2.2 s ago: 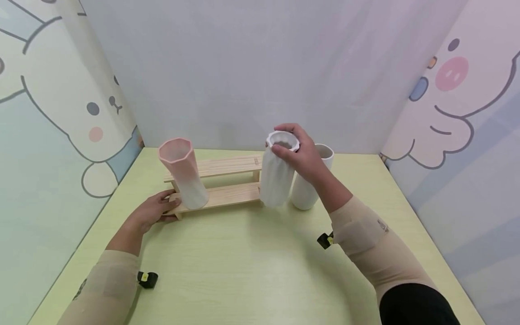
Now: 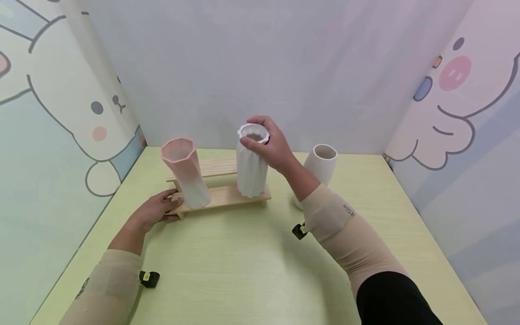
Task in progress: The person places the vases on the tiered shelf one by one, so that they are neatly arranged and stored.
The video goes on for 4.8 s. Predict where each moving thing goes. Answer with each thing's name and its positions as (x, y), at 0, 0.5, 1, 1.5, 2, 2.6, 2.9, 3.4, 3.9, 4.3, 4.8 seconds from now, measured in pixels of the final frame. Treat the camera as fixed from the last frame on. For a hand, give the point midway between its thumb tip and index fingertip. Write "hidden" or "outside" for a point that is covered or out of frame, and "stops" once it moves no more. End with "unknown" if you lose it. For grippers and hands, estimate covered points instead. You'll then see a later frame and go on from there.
right hand: (244, 129) (242, 134) (241, 137) (240, 138) (240, 139) (241, 138) (241, 138) (251, 133) (281, 114) (308, 109) (327, 116)

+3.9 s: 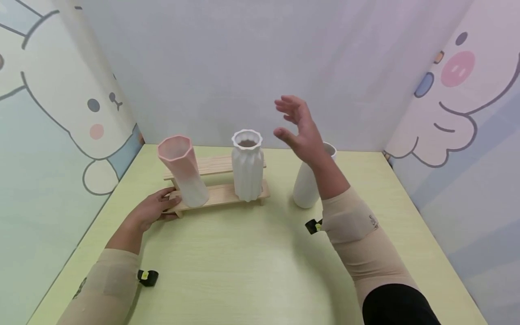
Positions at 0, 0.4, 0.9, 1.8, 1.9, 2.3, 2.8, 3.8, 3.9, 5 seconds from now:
right hand: (279, 111) (307, 106) (326, 113) (324, 140) (323, 142) (321, 144) stops

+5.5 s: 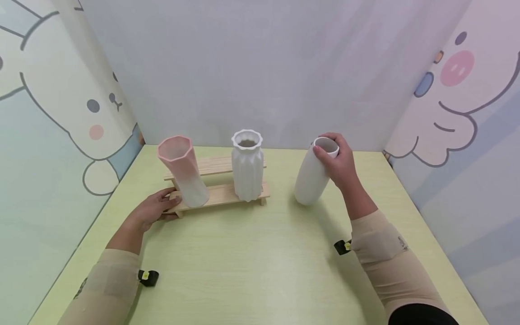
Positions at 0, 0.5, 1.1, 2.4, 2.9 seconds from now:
smooth white vase: (316, 172) (315, 166) (311, 159) (304, 141) (298, 133)
right hand: (320, 142) (319, 135) (315, 124) (306, 99) (298, 89)

